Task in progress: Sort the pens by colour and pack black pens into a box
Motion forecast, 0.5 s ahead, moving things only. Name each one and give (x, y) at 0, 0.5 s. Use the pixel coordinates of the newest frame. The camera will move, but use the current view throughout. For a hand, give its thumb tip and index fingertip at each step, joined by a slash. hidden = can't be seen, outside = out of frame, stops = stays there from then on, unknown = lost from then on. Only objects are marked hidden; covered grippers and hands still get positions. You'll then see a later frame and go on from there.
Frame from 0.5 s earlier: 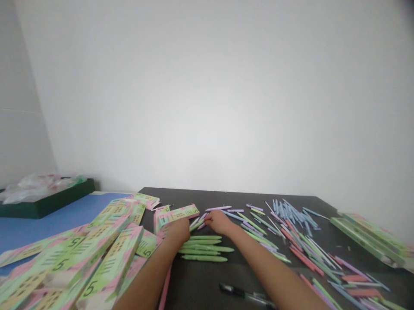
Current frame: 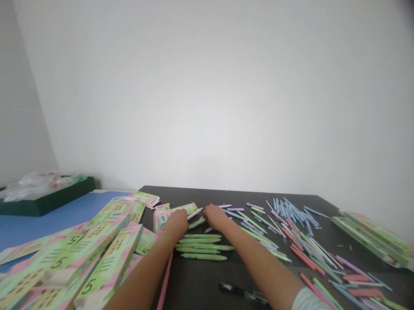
white pen: (195, 214) (201, 225)
left hand: (192, 217)/(190, 214) (196, 229)/(193, 228)
right hand: (208, 216)/(205, 217) (216, 223)/(212, 225)

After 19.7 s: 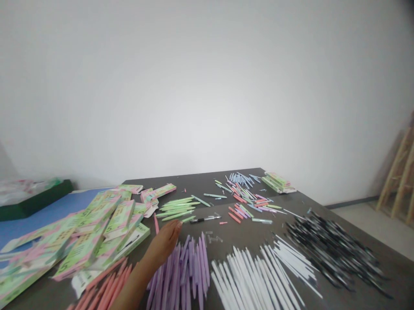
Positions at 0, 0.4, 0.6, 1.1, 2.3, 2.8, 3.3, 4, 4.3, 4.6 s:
small clear pen cap: hidden hidden hidden hidden hidden hidden hidden (209, 228) (216, 213) (212, 204)
left hand: (181, 225)/(185, 227) (179, 230)/(183, 229) (183, 238)/(187, 234) (182, 238)/(186, 235) (196, 223)/(198, 226) (208, 228)/(214, 228) (196, 232)/(204, 227) unknown

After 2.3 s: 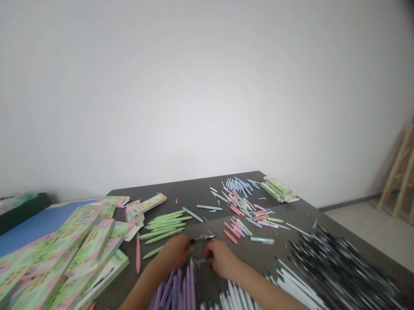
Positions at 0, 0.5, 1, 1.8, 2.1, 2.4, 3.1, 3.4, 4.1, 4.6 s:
black pen with clear barrel: (202, 239) (202, 239) (202, 239) (202, 239) (202, 239) (202, 239) (200, 238) (198, 229) (220, 254) hidden
small clear pen cap: hidden hidden hidden (201, 252) (210, 232) (205, 220) hidden hidden hidden hidden
left hand: (185, 248)/(188, 251) (199, 256)/(206, 255) (184, 261)/(194, 253) unknown
right hand: (212, 264)/(204, 259) (219, 279)/(211, 260) (206, 307)/(198, 261) (201, 262)/(198, 252) (216, 234)/(209, 235) (213, 228)/(207, 228) (208, 234)/(203, 234) (219, 233)/(214, 233) (231, 255)/(228, 249) (332, 274)/(321, 273)

